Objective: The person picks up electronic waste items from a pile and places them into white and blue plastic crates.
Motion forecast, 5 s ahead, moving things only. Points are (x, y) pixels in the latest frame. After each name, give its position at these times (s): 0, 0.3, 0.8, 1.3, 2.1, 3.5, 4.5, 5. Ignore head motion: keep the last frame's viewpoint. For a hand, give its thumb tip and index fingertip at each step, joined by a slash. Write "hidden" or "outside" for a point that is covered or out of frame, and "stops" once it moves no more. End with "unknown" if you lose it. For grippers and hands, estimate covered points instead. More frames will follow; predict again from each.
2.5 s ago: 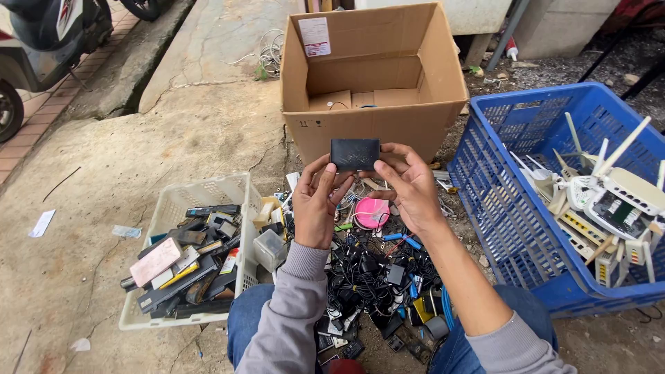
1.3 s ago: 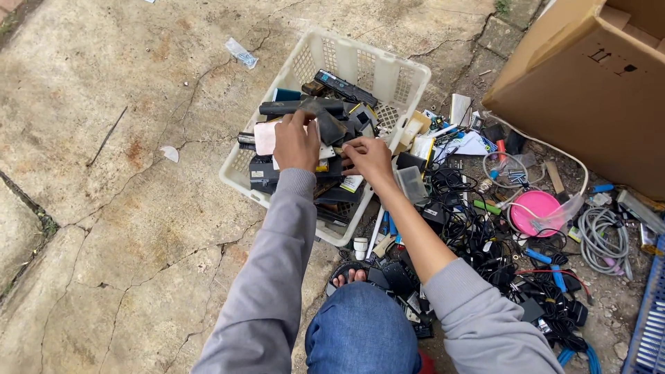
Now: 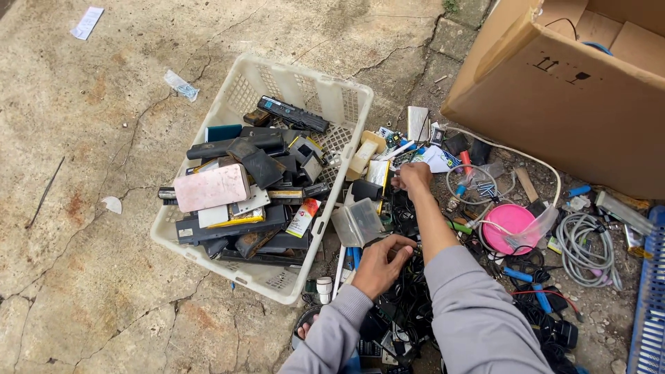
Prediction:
narrow green circuit board: hidden (414, 159) (448, 170) outside outside outside outside outside
left hand: (406, 248)/(413, 246) (404, 246)/(410, 246) (419, 235)/(424, 231) outside/(642, 291) outside outside outside outside
right hand: (403, 166)/(401, 168) (405, 159)/(409, 161) (453, 171)/(459, 170) outside outside outside outside outside

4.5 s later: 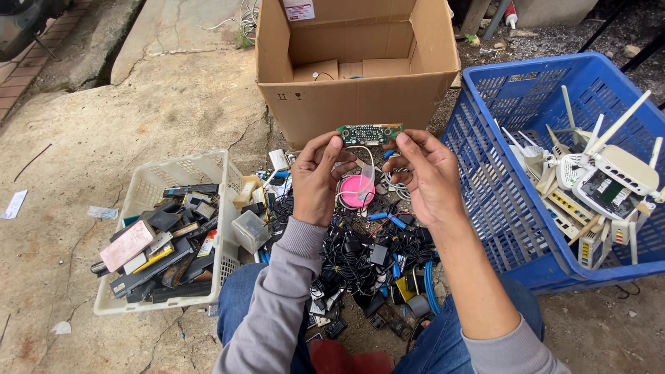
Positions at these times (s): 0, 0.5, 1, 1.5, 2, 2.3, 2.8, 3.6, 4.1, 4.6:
narrow green circuit board: (370, 134) (380, 168) (372, 186) (371, 185) (380, 185) (413, 192) (411, 170) (375, 178) (373, 183) (365, 187)
left hand: (337, 141)/(338, 133) (347, 176)/(348, 167) (337, 194)/(338, 185) (338, 192)/(338, 183) (353, 187)/(360, 178) (385, 189)/(390, 183) (380, 184)/(381, 169) (340, 183)/(343, 173) (337, 188)/(344, 179) (330, 192)/(335, 184)
right hand: (403, 138)/(399, 135) (412, 175)/(411, 171) (406, 190)/(406, 184) (406, 188)/(404, 184) (405, 193)/(397, 183) (396, 193)/(389, 176) (434, 173)/(435, 167) (412, 180)/(405, 179) (410, 183)/(404, 182) (402, 189)/(394, 187)

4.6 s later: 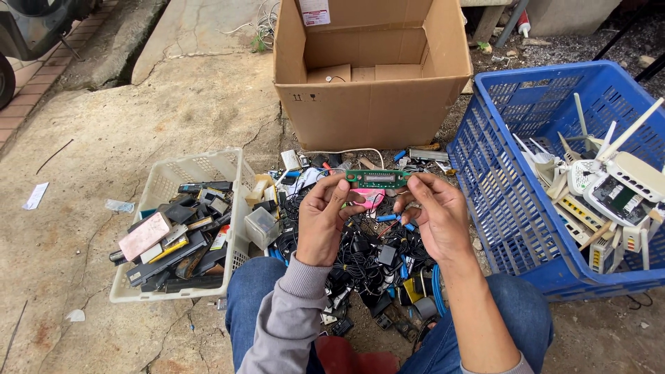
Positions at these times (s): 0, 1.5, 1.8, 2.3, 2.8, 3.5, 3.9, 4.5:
narrow green circuit board: (378, 179) (309, 189) (253, 190) (169, 208) hidden hidden hidden hidden
left hand: (344, 182)/(349, 175) (274, 195)/(279, 187) (222, 198)/(225, 192) (152, 222)/(148, 218) (188, 225)/(191, 222) (327, 234)/(330, 231) (368, 238)/(372, 237) (349, 231)/(353, 231)
right hand: (414, 182)/(405, 180) (344, 188)/(341, 184) (280, 187)/(281, 184) (182, 210)/(186, 200) (194, 226)/(189, 221) (364, 236)/(360, 232) (390, 225)/(387, 226) (357, 215)/(359, 221)

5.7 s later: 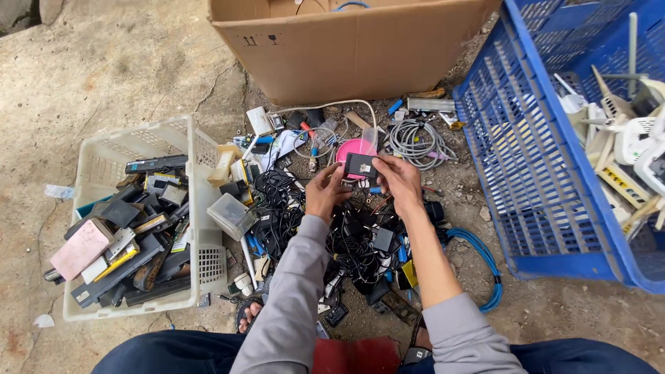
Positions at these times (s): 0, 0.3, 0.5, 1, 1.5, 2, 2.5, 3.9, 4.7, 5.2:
flat black battery with sticker: (361, 165) (364, 119) (365, 99) (378, 147) (382, 160) (383, 162) (383, 161) (407, 194) (435, 197) (436, 195)
left hand: (341, 167)/(341, 165) (341, 126)/(340, 117) (335, 117)/(332, 99) (340, 172)/(344, 141) (339, 183)/(343, 154) (339, 184)/(344, 156) (340, 184)/(343, 157) (363, 203)/(365, 175) (390, 189)/(399, 178) (422, 223)/(429, 200)
right hand: (372, 161)/(376, 157) (388, 124)/(387, 114) (405, 127)/(397, 110) (422, 174)/(408, 154) (428, 183)/(416, 164) (428, 185)/(413, 167) (429, 186)/(415, 169) (445, 208)/(426, 191) (441, 195)/(444, 179) (452, 196)/(446, 182)

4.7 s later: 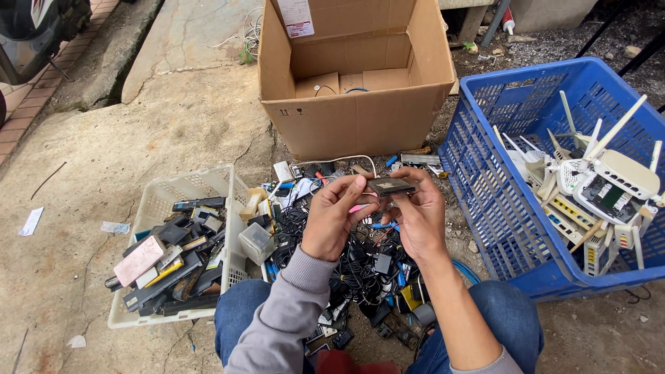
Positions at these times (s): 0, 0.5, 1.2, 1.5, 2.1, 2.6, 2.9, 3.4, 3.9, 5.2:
flat black battery with sticker: (391, 186) (383, 174) (366, 171) (366, 172) (352, 173) (219, 197) (147, 239) hidden hidden hidden
left hand: (362, 180)/(370, 177) (372, 183)/(371, 167) (345, 189)/(350, 181) (344, 190)/(348, 181) (327, 190)/(330, 181) (199, 221)/(203, 210) (123, 262)/(124, 252) (146, 260)/(155, 254) (156, 244)/(162, 240) (344, 229)/(347, 228)
right hand: (393, 183)/(396, 175) (396, 180)/(395, 175) (394, 177)/(389, 175) (393, 177)/(388, 176) (377, 180)/(373, 176) (246, 196)/(244, 193) (176, 234)/(177, 231) (178, 234)/(181, 238) (183, 243)/(187, 247) (379, 225)/(374, 235)

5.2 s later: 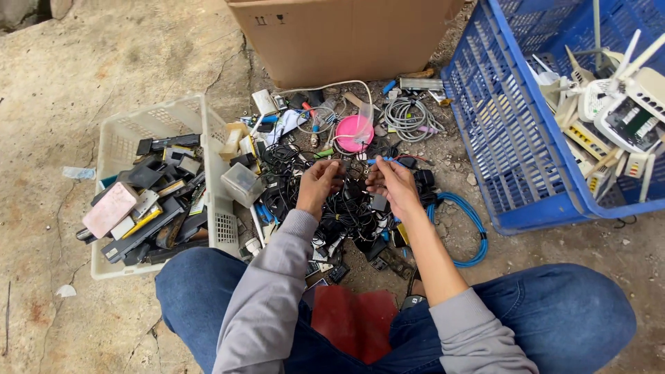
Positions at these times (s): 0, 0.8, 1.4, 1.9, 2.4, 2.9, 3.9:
tangle of black cables and adapters: (354, 206) (354, 206) (364, 205) (360, 198) (386, 156) (376, 165) (376, 165)
left hand: (337, 163)/(341, 162) (344, 195)/(347, 195) (347, 218)/(343, 229) (352, 190)/(342, 197) (374, 154)/(374, 146) (340, 222)/(329, 222) (337, 163)/(337, 171)
right hand: (377, 157)/(370, 169) (416, 201)/(417, 200) (396, 197)/(415, 195) (358, 224)/(378, 198) (398, 163)/(412, 158) (367, 217)/(369, 221) (357, 168)/(356, 166)

